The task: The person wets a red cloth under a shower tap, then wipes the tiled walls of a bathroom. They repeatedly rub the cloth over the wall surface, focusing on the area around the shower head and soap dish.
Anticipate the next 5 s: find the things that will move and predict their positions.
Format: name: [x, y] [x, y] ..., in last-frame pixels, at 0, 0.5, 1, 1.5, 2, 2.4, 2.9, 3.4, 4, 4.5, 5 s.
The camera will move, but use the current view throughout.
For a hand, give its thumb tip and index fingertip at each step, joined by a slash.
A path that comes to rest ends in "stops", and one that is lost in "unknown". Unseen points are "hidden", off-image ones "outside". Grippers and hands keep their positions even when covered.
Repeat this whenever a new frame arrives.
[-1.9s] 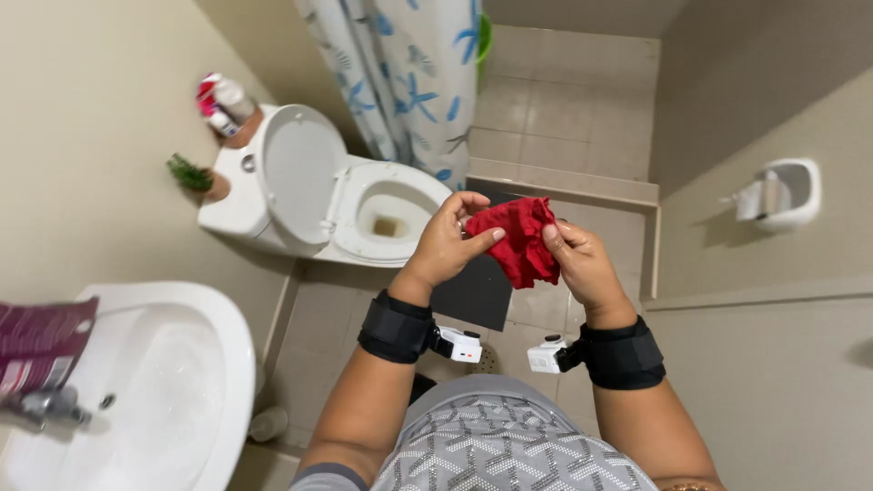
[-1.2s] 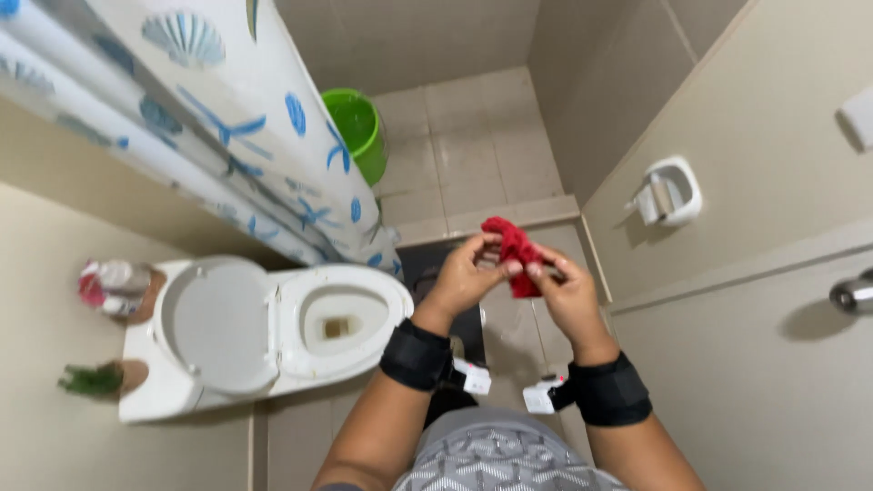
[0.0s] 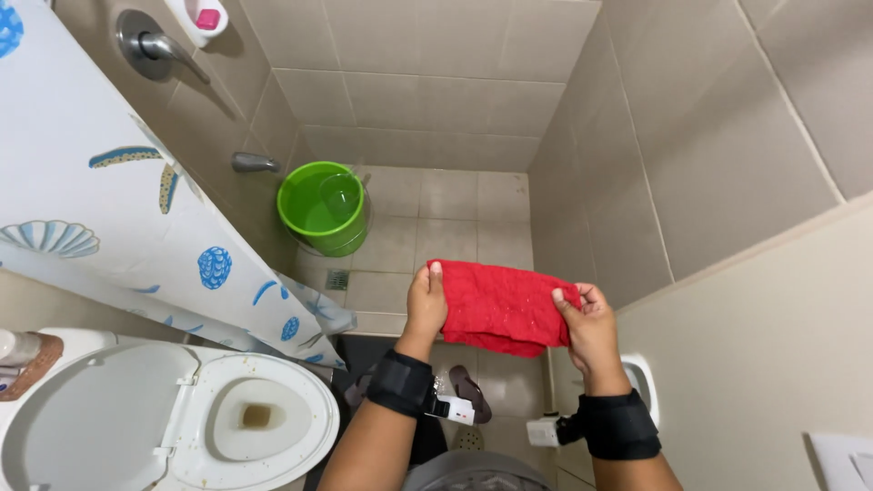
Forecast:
red cloth: [502, 307] [467, 268] [420, 216] [380, 137] [335, 94] [312, 94] [268, 85] [245, 62] stops
left hand: [437, 264]/[446, 270] [442, 257]/[434, 261] [388, 214]/[377, 199] [339, 172]/[340, 172] [330, 97]/[332, 99] [313, 98]/[310, 98] [272, 88]/[269, 90] [251, 66]/[248, 68] [243, 60]/[242, 64] stops
right hand: [560, 291]/[565, 289] [495, 241]/[493, 253] [448, 182]/[430, 192] [394, 105]/[374, 126] [354, 77]/[341, 110] [337, 73]/[333, 80] [252, 28]/[250, 25] [221, 28]/[207, 18] [226, 30]/[209, 23] [224, 32]/[210, 23] [229, 36]/[217, 27]

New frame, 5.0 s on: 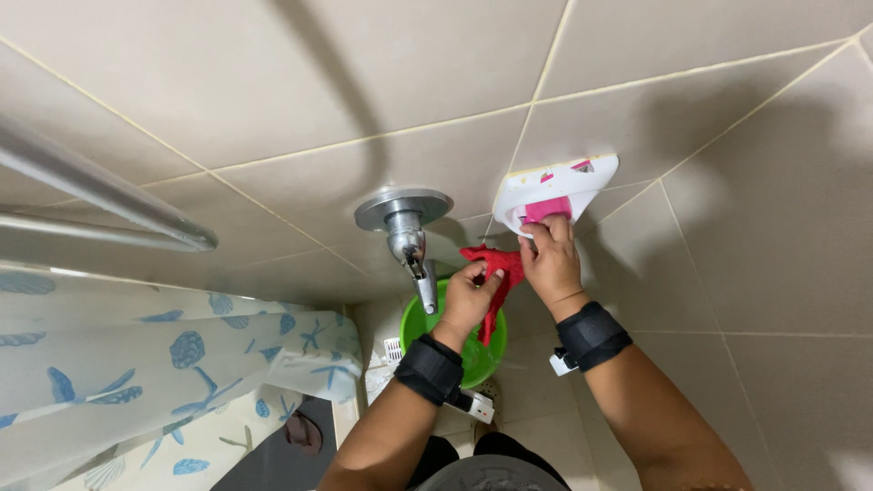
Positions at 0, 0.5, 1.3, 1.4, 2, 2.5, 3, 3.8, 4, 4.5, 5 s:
red cloth: [499, 269] [503, 268] [514, 265] [514, 263] [509, 255] [510, 256] [518, 262] [527, 266] [498, 294] [353, 441] outside
small pink soap scraps: [582, 166] [582, 166] [582, 166] [582, 166] [576, 166] [573, 169] [575, 171] [570, 196] [534, 245] [346, 413] outside
left hand: [501, 273]/[501, 269] [506, 274]/[506, 270] [511, 270]/[512, 266] [513, 269]/[514, 265] [504, 261]/[505, 254] [507, 262]/[507, 256] [513, 268]/[515, 260] [520, 276]/[521, 266] [494, 303]/[493, 292] [345, 446]/[346, 437] outside
right hand: [522, 242]/[524, 227] [521, 243]/[521, 221] [552, 232]/[544, 219] [553, 215]/[549, 201] [539, 196]/[543, 174] [587, 177]/[589, 171] [572, 194]/[567, 183] [571, 196]/[571, 187] [541, 241]/[536, 233] [344, 408]/[338, 401] outside

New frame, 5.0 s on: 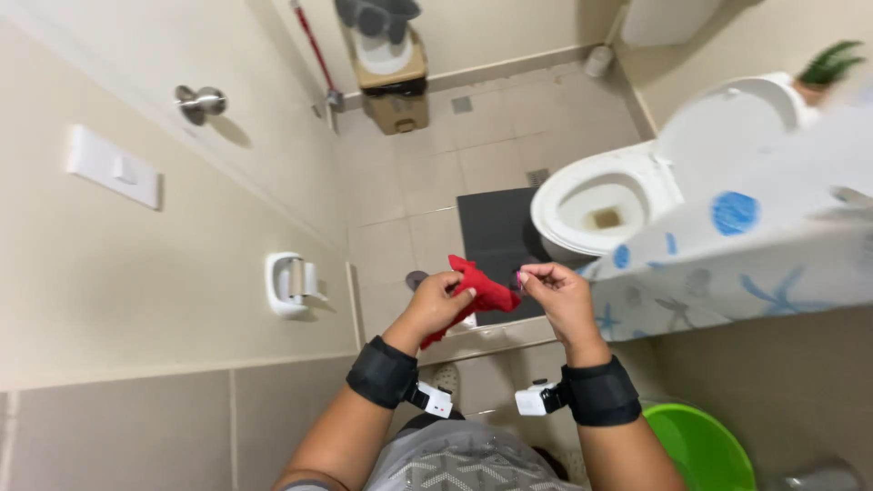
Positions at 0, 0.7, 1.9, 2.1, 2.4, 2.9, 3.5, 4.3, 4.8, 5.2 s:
red cloth: [477, 291] [405, 211] [404, 97] [410, 102] [423, 115] [419, 103] stops
tan trash bin lid: [389, 60] [389, 60] [389, 60] [389, 60] [389, 60] [418, 50] [412, 42] [394, 47] stops
small pink soap scraps: [520, 278] [442, 177] [456, 34] [444, 39] [430, 49] [438, 84] hidden hidden hidden hidden
left hand: [474, 293]/[475, 286] [384, 191]/[388, 209] [381, 68]/[383, 69] [395, 79]/[396, 78] [406, 100]/[407, 99] [398, 89]/[402, 94] stops
right hand: [524, 277]/[522, 270] [447, 177]/[445, 174] [460, 34]/[458, 36] [447, 39]/[446, 42] [431, 49]/[431, 53] [439, 81]/[439, 86] [429, 87]/[429, 91] [428, 83]/[424, 82] [430, 91]/[428, 92] [438, 83]/[431, 76]

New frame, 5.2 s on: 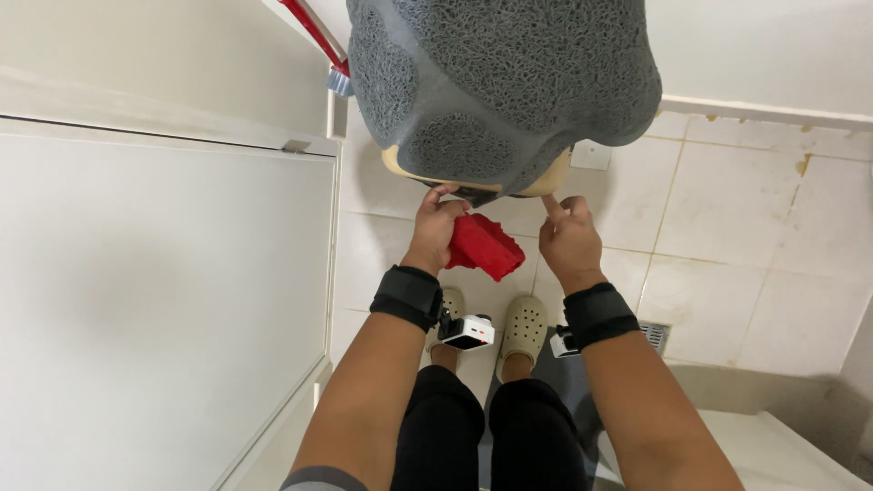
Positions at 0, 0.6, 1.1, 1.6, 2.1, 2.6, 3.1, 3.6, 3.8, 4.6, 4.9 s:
red cloth: [484, 245] [479, 251] [503, 287] [614, 304] [732, 342] [675, 307] [634, 297] outside outside outside outside
gray textured mat: [501, 75] [475, 44] [475, 44] [475, 44] [475, 44] [477, 45] [492, 34] [581, 96] [581, 96] hidden hidden
tan trash bin lid: [477, 181] [535, 179] [535, 179] [535, 179] [535, 179] [535, 179] [535, 179] [535, 179] [535, 179] hidden hidden
left hand: [460, 207]/[456, 188] [466, 216]/[446, 192] [499, 273]/[485, 246] [584, 309]/[577, 296] [713, 343]/[747, 295] [525, 201]/[522, 185] [503, 191]/[504, 170] outside outside outside outside
right hand: [550, 221]/[543, 193] [530, 233]/[537, 205] [513, 304]/[509, 256] [640, 359]/[635, 305] [817, 343]/[759, 266] [706, 306]/[684, 282] [658, 297]/[647, 282] outside outside outside outside

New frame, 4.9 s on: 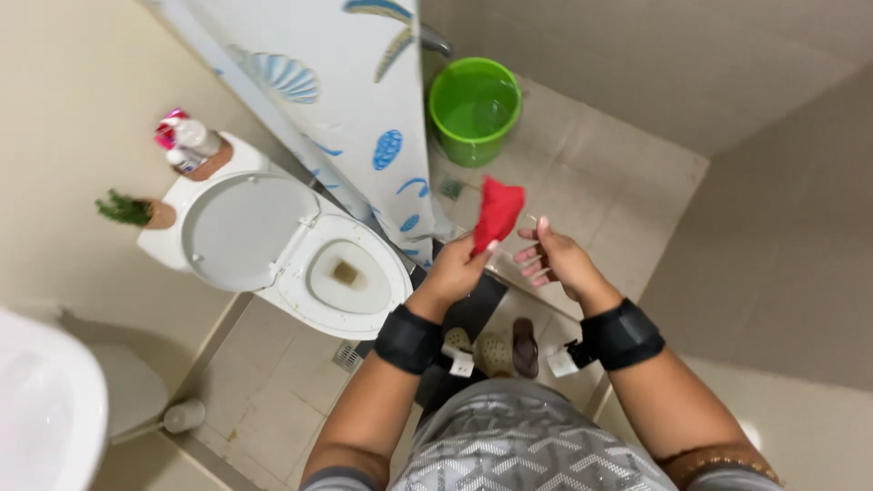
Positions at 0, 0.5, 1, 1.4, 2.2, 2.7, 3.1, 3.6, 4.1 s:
red cloth: [496, 213] [598, 226] [601, 90] [596, 10] outside outside outside outside outside
left hand: [495, 247]/[497, 237] [573, 272]/[598, 239] [523, 109]/[522, 98] [530, 8]/outside outside outside outside outside outside
right hand: [545, 220]/[520, 237] [609, 203]/[588, 201] [616, 64]/[592, 62] outside/[570, 3] outside outside outside outside outside

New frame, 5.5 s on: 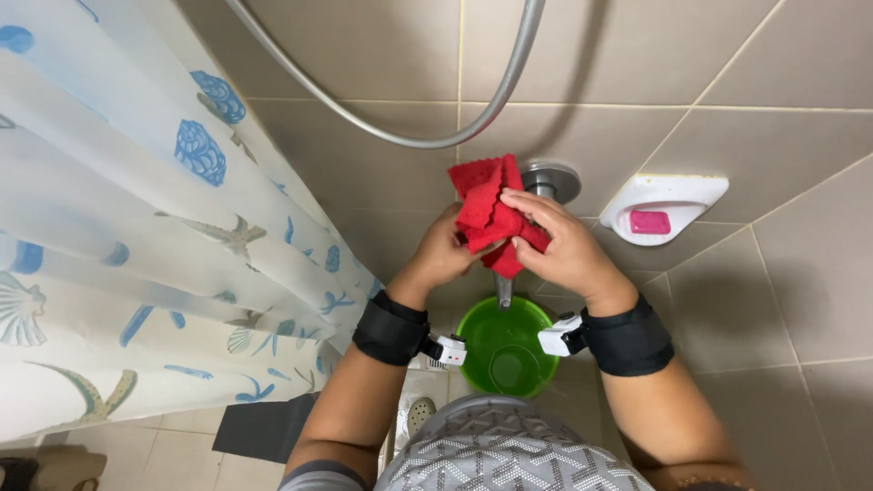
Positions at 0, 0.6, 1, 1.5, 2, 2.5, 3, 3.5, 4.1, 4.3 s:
red cloth: [494, 210] [480, 238] [479, 265] [492, 259] [673, 82] [597, 30] outside outside outside outside
left hand: [501, 245]/[493, 212] [473, 261]/[466, 220] [464, 267]/[447, 225] [478, 253]/[470, 241] [610, 150]/[608, 93] [544, 169]/[526, 128] [563, 170]/[554, 134] [605, 157]/[597, 119] [688, 133]/[717, 41] [689, 132]/[709, 35]
right hand: [516, 241]/[503, 196] [513, 241]/[513, 200] [503, 261]/[499, 225] [514, 248]/[525, 225] [604, 136]/[645, 101] [581, 85]/[590, 56] outside [835, 19]/outside outside outside

